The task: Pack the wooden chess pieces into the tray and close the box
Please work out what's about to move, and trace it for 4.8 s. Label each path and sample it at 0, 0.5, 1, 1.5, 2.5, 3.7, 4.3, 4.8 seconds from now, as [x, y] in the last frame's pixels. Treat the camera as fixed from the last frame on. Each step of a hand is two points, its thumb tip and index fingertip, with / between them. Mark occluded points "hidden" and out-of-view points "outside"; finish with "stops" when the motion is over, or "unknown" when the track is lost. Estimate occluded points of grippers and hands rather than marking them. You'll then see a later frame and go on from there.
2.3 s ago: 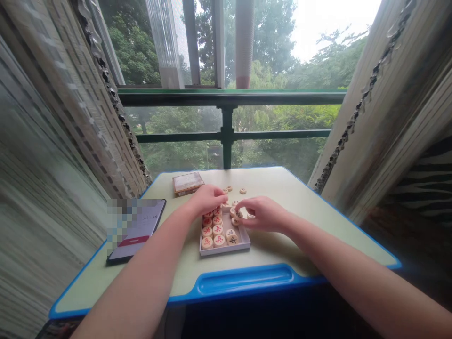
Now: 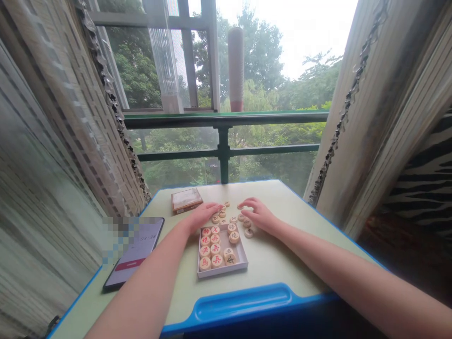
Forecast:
wooden chess piece with black character: hidden hidden hidden [232, 214] [223, 210] [237, 247] stops
left hand: [223, 205]/[225, 209] [220, 212]/[223, 209] [220, 217]/[220, 215] [214, 215]/[216, 213] [220, 210]/[221, 206] [217, 203]/[214, 207] stops
right hand: [244, 211]/[239, 208] [228, 205]/[224, 207] [231, 210]/[227, 212] [231, 214]/[231, 217] [223, 215]/[221, 206] [239, 251]/[240, 244] [240, 253]/[239, 252] [238, 251]/[239, 250]

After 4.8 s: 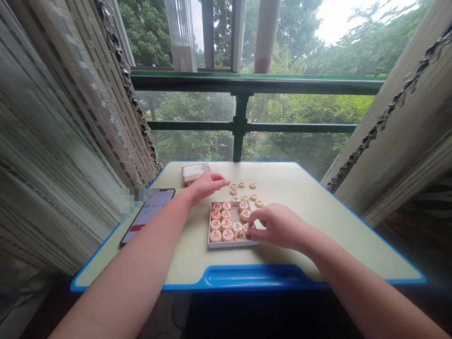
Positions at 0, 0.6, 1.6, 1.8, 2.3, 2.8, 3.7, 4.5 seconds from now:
wooden chess piece with black chariot character: [240, 234] [240, 234] [239, 235] [239, 234] [238, 233] [239, 232] [240, 232] [249, 203]
left hand: [231, 182]/[227, 185] [223, 186]/[228, 186] [222, 184]/[228, 184] [222, 184]/[228, 183] [222, 183]/[228, 183] [222, 183]/[228, 182] [221, 184]/[227, 183] [249, 203]/[248, 204]
right hand: [250, 229]/[251, 229] [250, 227]/[254, 227] [240, 234]/[248, 234] [238, 235]/[248, 236] [242, 233]/[245, 235] [239, 235]/[243, 235] [239, 236]/[243, 235] [250, 195]/[259, 206]

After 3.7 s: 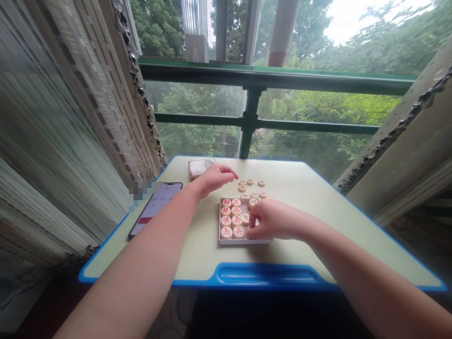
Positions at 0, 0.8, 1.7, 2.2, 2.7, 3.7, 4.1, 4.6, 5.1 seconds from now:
wooden chess piece with black chariot character: [251, 230] [264, 200] [261, 222] [260, 222] [260, 223] [259, 222] [259, 222] hidden hidden
wooden chess piece with black character: [246, 219] [246, 219] [246, 219] [246, 219] [246, 219] [246, 219] [246, 219] [249, 228] [254, 230]
left hand: [232, 179]/[238, 180] [265, 200]/[261, 202] [254, 199]/[252, 201] [250, 208]/[258, 212] [251, 209]/[258, 212] [256, 213]/[251, 211] [251, 202]/[247, 200] [246, 195]/[241, 194] [244, 195]/[240, 195]
right hand: [252, 234]/[256, 233] [266, 192]/[274, 204] [269, 227]/[265, 220] [264, 226]/[264, 219] [267, 226]/[259, 221] [268, 224]/[262, 223] [263, 218]/[257, 216] [256, 225]/[251, 227] [257, 230]/[252, 234]

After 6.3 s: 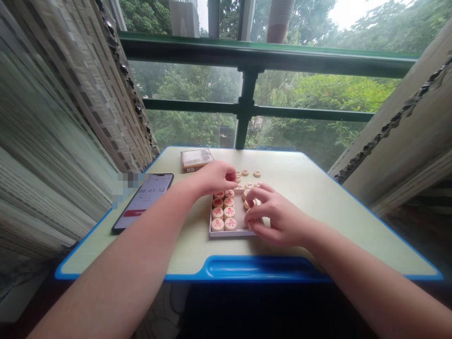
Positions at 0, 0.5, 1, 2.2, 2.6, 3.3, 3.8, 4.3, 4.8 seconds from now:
left hand: [235, 185]/[233, 185] [235, 185]/[233, 186] [234, 185]/[232, 186] [223, 182]/[222, 181] [227, 188]/[232, 187] [233, 183]/[231, 183] [233, 193]/[231, 191] [232, 188]/[230, 188] [237, 165]/[239, 177]
right hand: [253, 223]/[249, 229] [261, 209]/[251, 218] [252, 213]/[253, 214] [253, 206]/[253, 207] [243, 201]/[241, 204] [273, 180]/[266, 180] [273, 179]/[268, 182] [272, 180]/[267, 183] [259, 185]/[255, 178]

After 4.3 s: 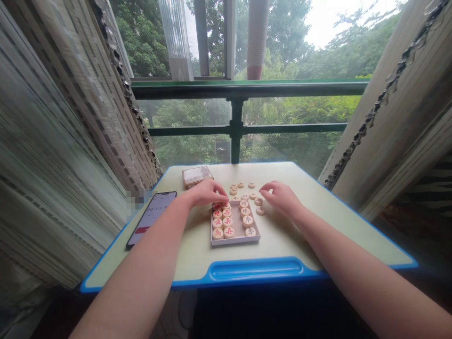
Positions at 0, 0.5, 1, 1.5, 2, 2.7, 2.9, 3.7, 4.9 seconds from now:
left hand: [228, 200]/[227, 200] [231, 180]/[235, 190] [227, 176]/[233, 191] [225, 173]/[231, 186] [224, 173]/[231, 185] [221, 178]/[224, 183] [219, 176]/[222, 182] [227, 179]/[231, 191] [233, 192]/[230, 202]
right hand: [263, 190]/[260, 193] [253, 196]/[249, 190] [249, 196]/[245, 195] [260, 186]/[253, 187] [251, 190]/[243, 184] [251, 194]/[245, 194] [254, 193]/[247, 191] [255, 206]/[248, 198] [254, 203]/[251, 200]

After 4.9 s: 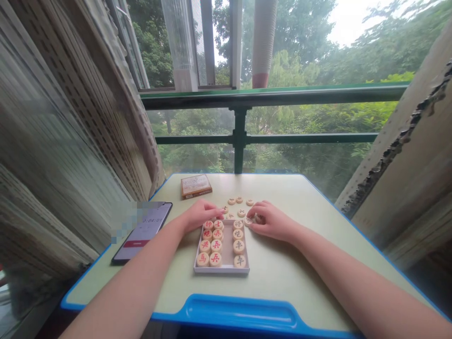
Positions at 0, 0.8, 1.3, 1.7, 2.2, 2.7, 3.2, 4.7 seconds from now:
wooden chess piece with black horse character: [249, 221] [237, 262] stops
right hand: [250, 225]/[247, 220] [241, 270]/[241, 260] [244, 269]/[244, 258] [244, 261]/[236, 266] [241, 247]/[231, 248] [244, 238]/[233, 240] [244, 232]/[234, 234] [262, 221]/[264, 217]

